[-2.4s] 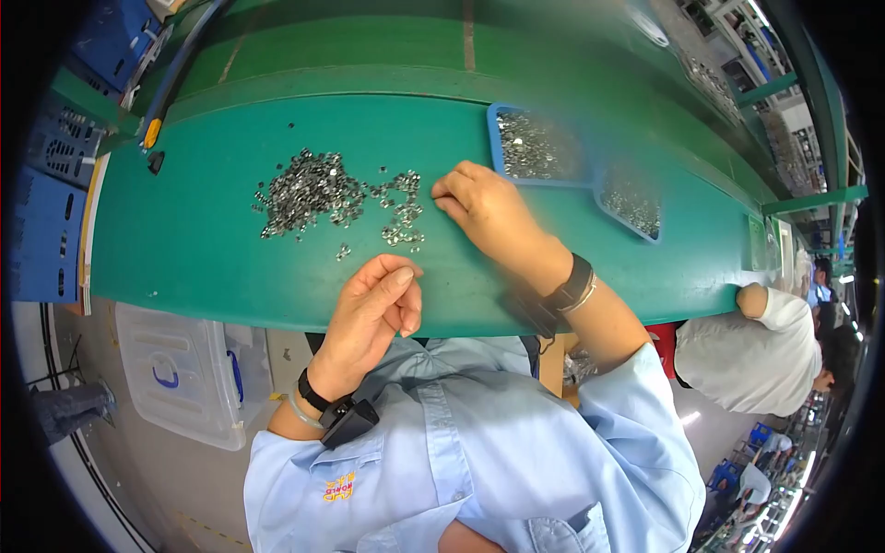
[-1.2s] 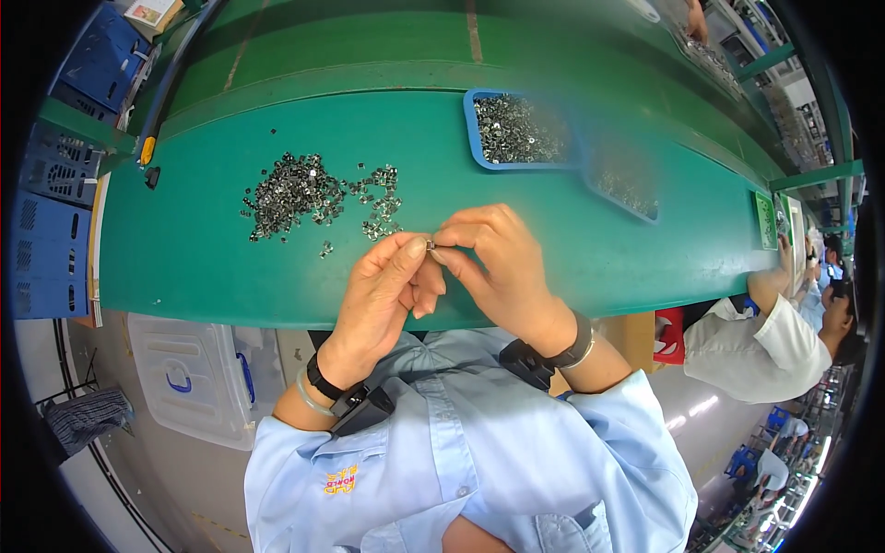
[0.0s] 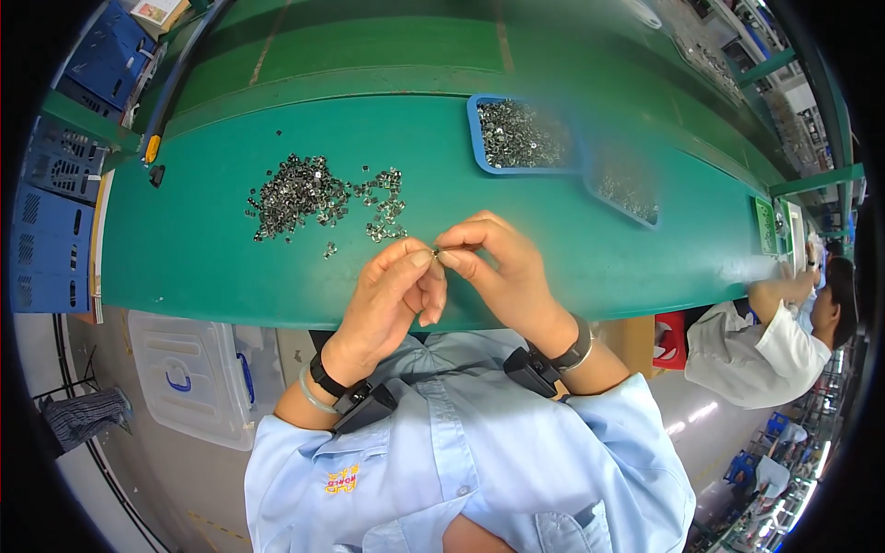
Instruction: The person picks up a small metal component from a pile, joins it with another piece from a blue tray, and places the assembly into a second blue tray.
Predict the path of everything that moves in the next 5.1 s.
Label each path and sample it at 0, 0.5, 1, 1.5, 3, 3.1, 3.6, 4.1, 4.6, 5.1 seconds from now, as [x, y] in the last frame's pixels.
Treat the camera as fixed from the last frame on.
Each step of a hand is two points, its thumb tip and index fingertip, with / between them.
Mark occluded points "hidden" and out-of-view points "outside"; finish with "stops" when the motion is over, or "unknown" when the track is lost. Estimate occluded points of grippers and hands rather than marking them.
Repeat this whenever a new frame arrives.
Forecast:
left hand: [419, 249]/[430, 273] [422, 249]/[437, 270] [426, 252]/[436, 271] [428, 252]/[433, 267] [422, 248]/[432, 268] [423, 249]/[433, 268] [427, 255]/[430, 272] [427, 249]/[435, 267] [429, 249]/[435, 264] [429, 241]/[441, 253]

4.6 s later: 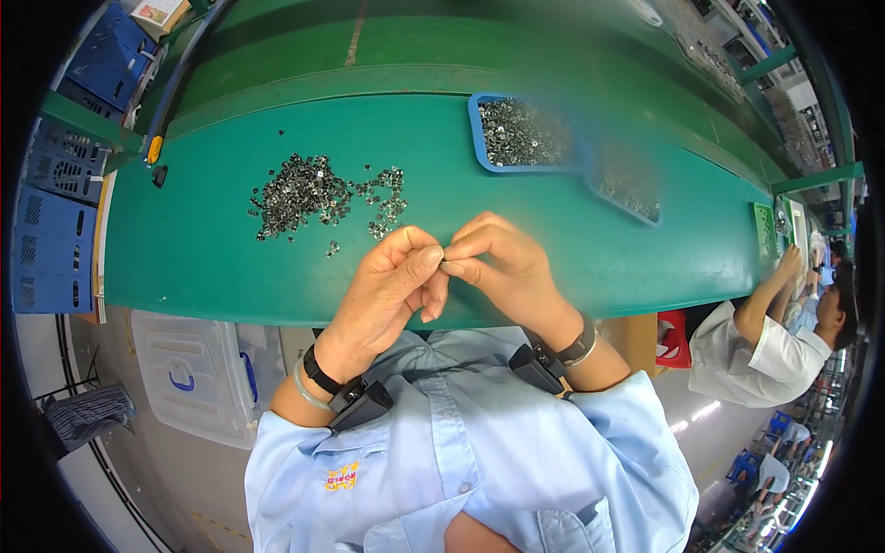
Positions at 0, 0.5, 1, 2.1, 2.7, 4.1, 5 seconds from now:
left hand: [431, 247]/[437, 262] [431, 239]/[444, 251] [392, 255]/[408, 248] [417, 241]/[434, 247] [424, 241]/[440, 250] [417, 250]/[420, 254] [408, 259]/[423, 266]
right hand: [447, 267]/[450, 258] [456, 248]/[459, 236] [434, 168]/[419, 159] [449, 250]/[442, 238] [447, 260]/[453, 246] [433, 264]/[425, 247] [436, 268]/[438, 254]

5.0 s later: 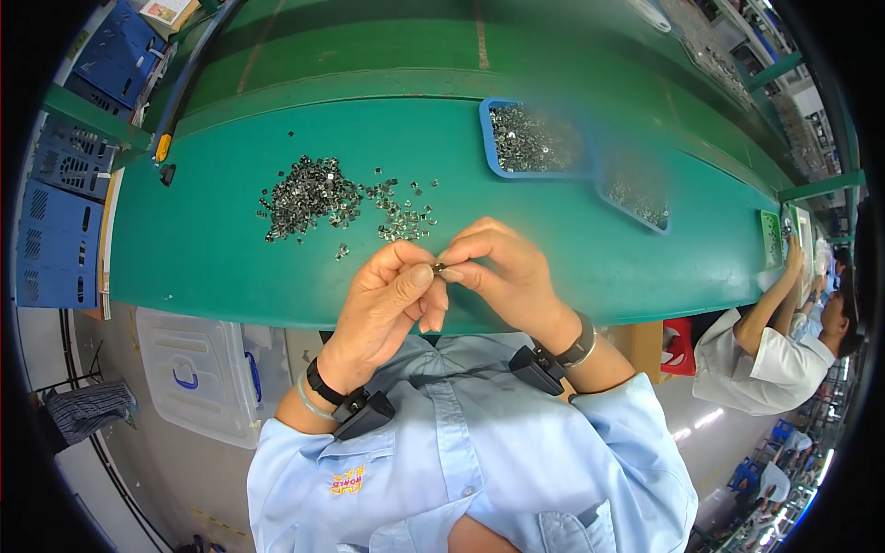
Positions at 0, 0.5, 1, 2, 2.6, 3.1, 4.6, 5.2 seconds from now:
left hand: [418, 264]/[433, 271] [423, 265]/[429, 270] [419, 269]/[431, 274] [421, 268]/[431, 273] [429, 269]/[436, 275] [421, 251]/[439, 250] [437, 246]/[450, 253] [431, 243]/[440, 249]
right hand: [445, 273]/[448, 259] [443, 275]/[444, 264] [446, 277]/[449, 265] [446, 276]/[446, 267] [449, 280]/[450, 270] [510, 167]/[510, 155] [463, 265]/[463, 241] [455, 260]/[458, 246]

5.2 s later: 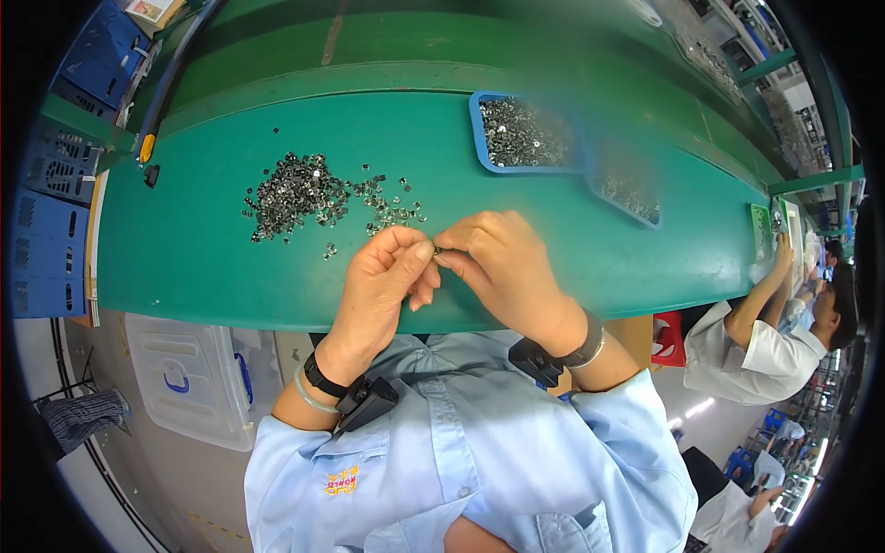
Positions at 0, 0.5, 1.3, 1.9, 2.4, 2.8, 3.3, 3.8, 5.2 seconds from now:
small dark metal component: [437, 249] [442, 259] [445, 264] [451, 259] [445, 273] [445, 273] [468, 241] hidden hidden
left hand: [421, 242]/[430, 247] [427, 252]/[441, 264] [433, 257]/[436, 264] [437, 251]/[440, 262] [428, 265]/[436, 274] [431, 262]/[434, 274] [423, 252]/[437, 270] [395, 264]/[408, 275] [429, 250]/[442, 259]
right hand: [446, 259]/[450, 244] [450, 268]/[456, 254] [451, 272]/[453, 262] [460, 267]/[462, 256] [453, 281]/[455, 273] [451, 282]/[455, 273] [480, 237]/[482, 228] [439, 197]/[434, 184] [452, 261]/[453, 247]

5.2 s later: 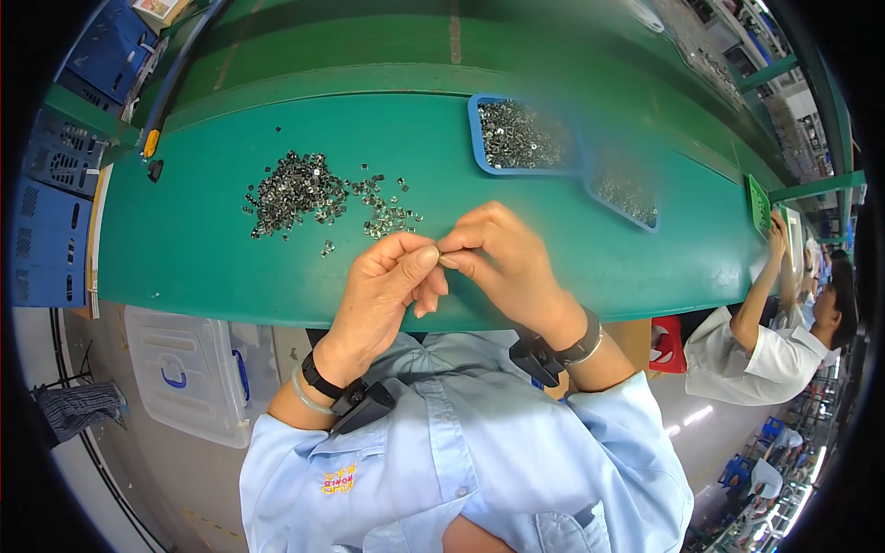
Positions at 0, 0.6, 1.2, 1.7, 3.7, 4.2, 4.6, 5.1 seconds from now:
small dark metal component: [440, 253] [443, 262] [440, 270] [441, 274] hidden hidden hidden hidden
left hand: [425, 247]/[438, 256] [429, 255]/[434, 269] [422, 264]/[432, 275] [427, 263]/[430, 277] [402, 256]/[416, 256] [418, 252]/[427, 250] [414, 261]/[423, 260] [416, 261]/[423, 265]
right hand: [447, 258]/[448, 245] [449, 272]/[451, 257] [445, 279]/[452, 267] [446, 279]/[451, 270] [439, 236]/[430, 211] [441, 264]/[415, 224] [439, 270]/[436, 255] [439, 271]/[438, 257]

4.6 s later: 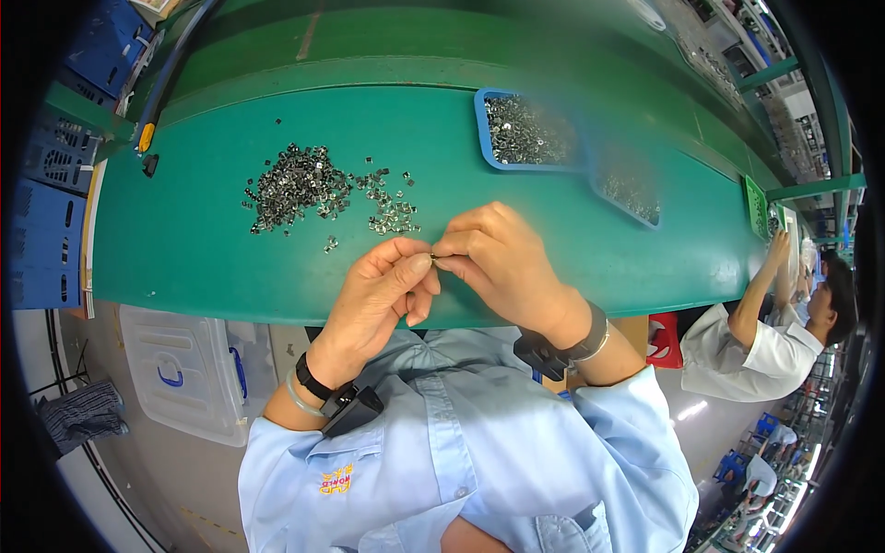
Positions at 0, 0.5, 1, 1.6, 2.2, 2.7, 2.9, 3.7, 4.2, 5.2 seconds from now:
small dark metal component: [433, 257] [437, 260] [432, 273] [432, 273] [436, 279] [437, 272] [440, 269] [469, 231] hidden hidden
left hand: [421, 257]/[430, 256] [424, 258]/[430, 262] [421, 265]/[424, 271] [412, 264]/[426, 273] [416, 272]/[432, 273] [421, 265]/[427, 273] [417, 258]/[432, 268] [421, 251]/[434, 259] [407, 263]/[416, 269] [431, 250]/[443, 250]
right hand: [446, 266]/[444, 252] [447, 268]/[446, 254] [440, 283]/[442, 269] [440, 280]/[443, 265] [444, 282]/[446, 269] [439, 284]/[446, 272] [440, 277]/[451, 266] [480, 233]/[487, 227] [434, 182]/[437, 167] [448, 263]/[449, 247]

